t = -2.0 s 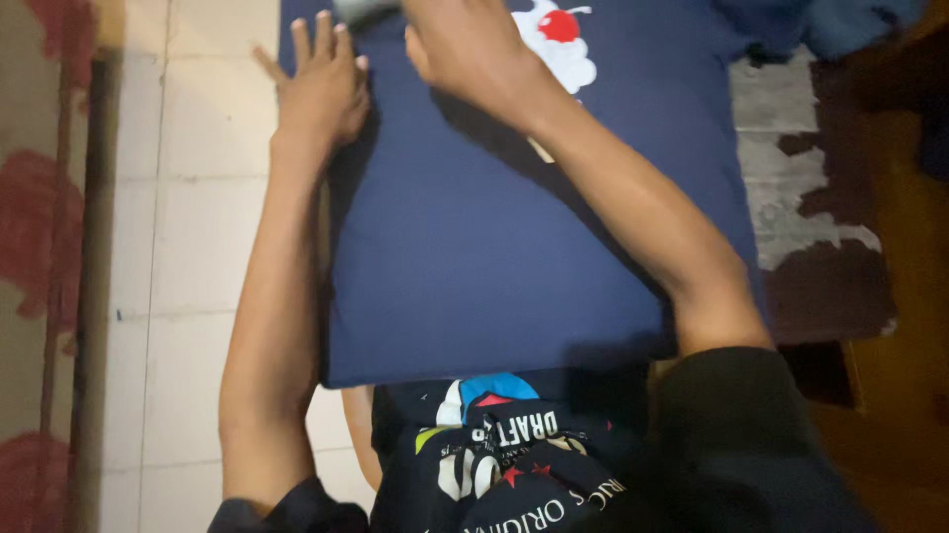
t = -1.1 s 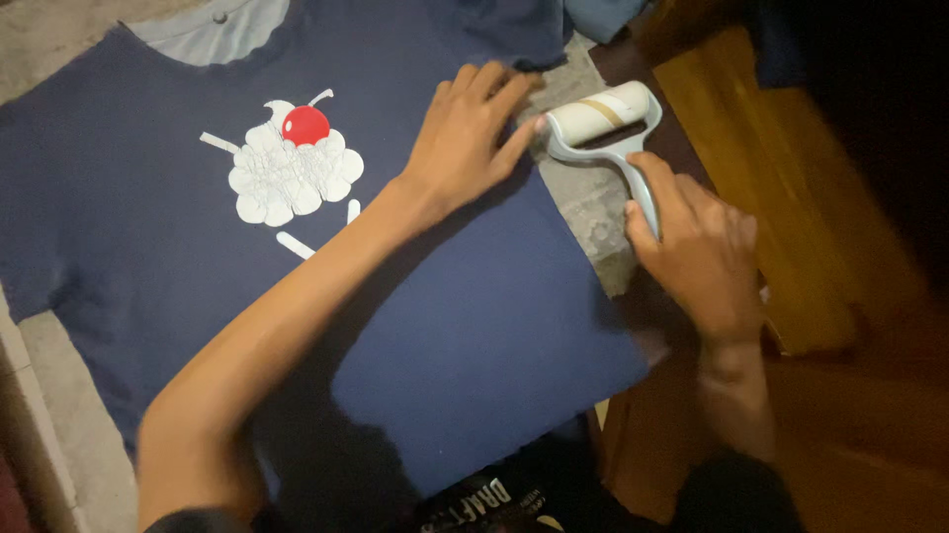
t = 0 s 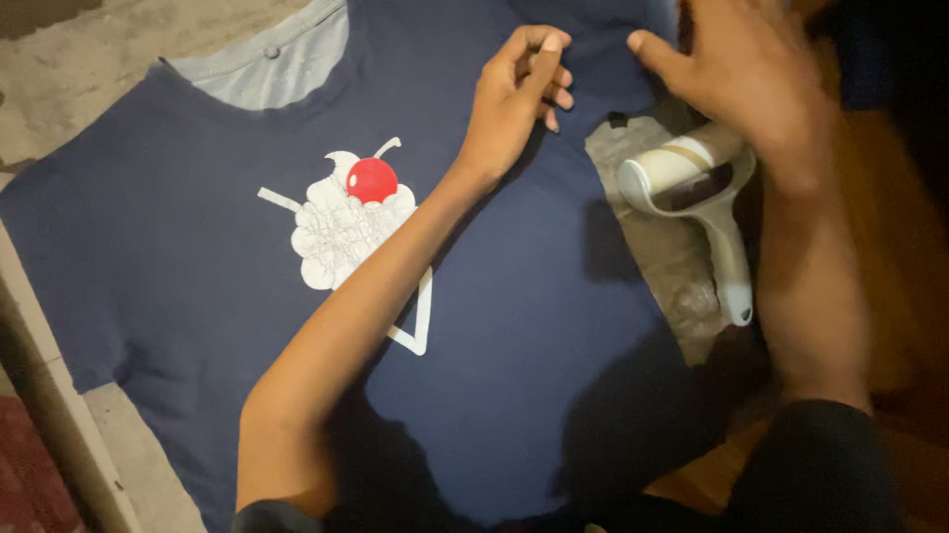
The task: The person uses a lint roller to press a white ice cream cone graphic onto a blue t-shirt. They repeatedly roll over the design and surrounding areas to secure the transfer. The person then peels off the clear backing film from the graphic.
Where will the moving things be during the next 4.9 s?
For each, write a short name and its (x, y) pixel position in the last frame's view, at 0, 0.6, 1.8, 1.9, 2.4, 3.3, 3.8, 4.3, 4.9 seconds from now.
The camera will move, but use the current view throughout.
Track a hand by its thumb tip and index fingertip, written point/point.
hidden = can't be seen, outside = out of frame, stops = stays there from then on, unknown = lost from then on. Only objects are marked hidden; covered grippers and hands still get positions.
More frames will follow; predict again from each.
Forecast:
navy t-shirt with ice cream graphic: (408, 303) (418, 301) (421, 309) (425, 310) (426, 311) (428, 312) (411, 305) (413, 306) (412, 313)
left hand: (555, 44)/(568, 41) (530, 27)/(501, 25) (378, 73)/(364, 64) (373, 84)/(366, 58) (342, 120)/(342, 80) (403, 177)/(392, 158) (381, 188)/(374, 176) (377, 192)/(366, 177) (320, 192)/(342, 166)
right hand: (639, 47)/(682, 24) (505, 128)/(482, 112) (462, 222)/(436, 181) (465, 231)/(439, 194) (453, 244)/(435, 213) (464, 226)/(425, 177) (416, 160)/(369, 104) (404, 102)/(365, 46) (408, 204)/(363, 140)

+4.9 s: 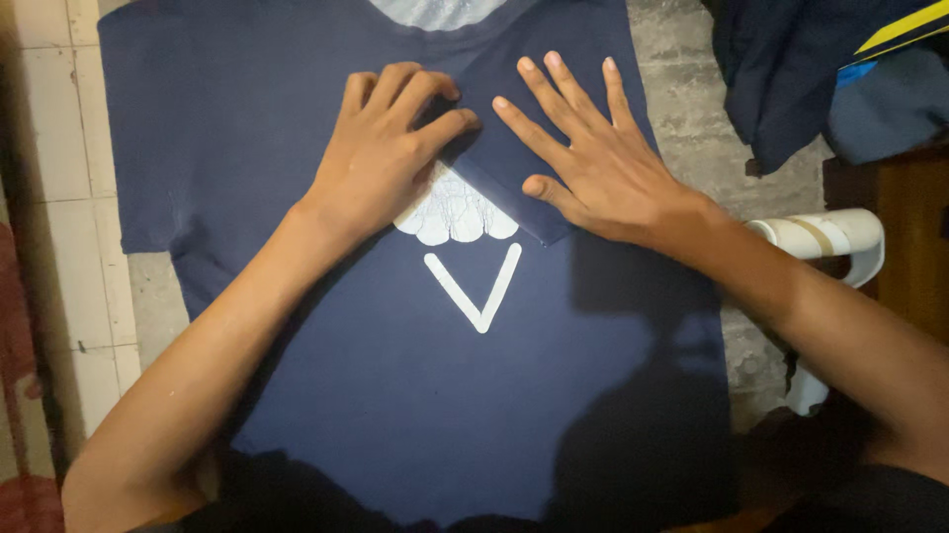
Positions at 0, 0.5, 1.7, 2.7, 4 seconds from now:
navy t-shirt with ice cream graphic: (469, 293) (468, 295) (464, 294) (458, 301) (482, 312)
left hand: (434, 140)/(470, 123) (417, 130)/(459, 112) (167, 120)/(132, 108) (214, 120)/(221, 112) (382, 215)/(387, 183)
right hand: (517, 189)/(499, 104) (511, 206)/(499, 105) (305, 138)/(282, 65) (319, 147)/(297, 92) unknown

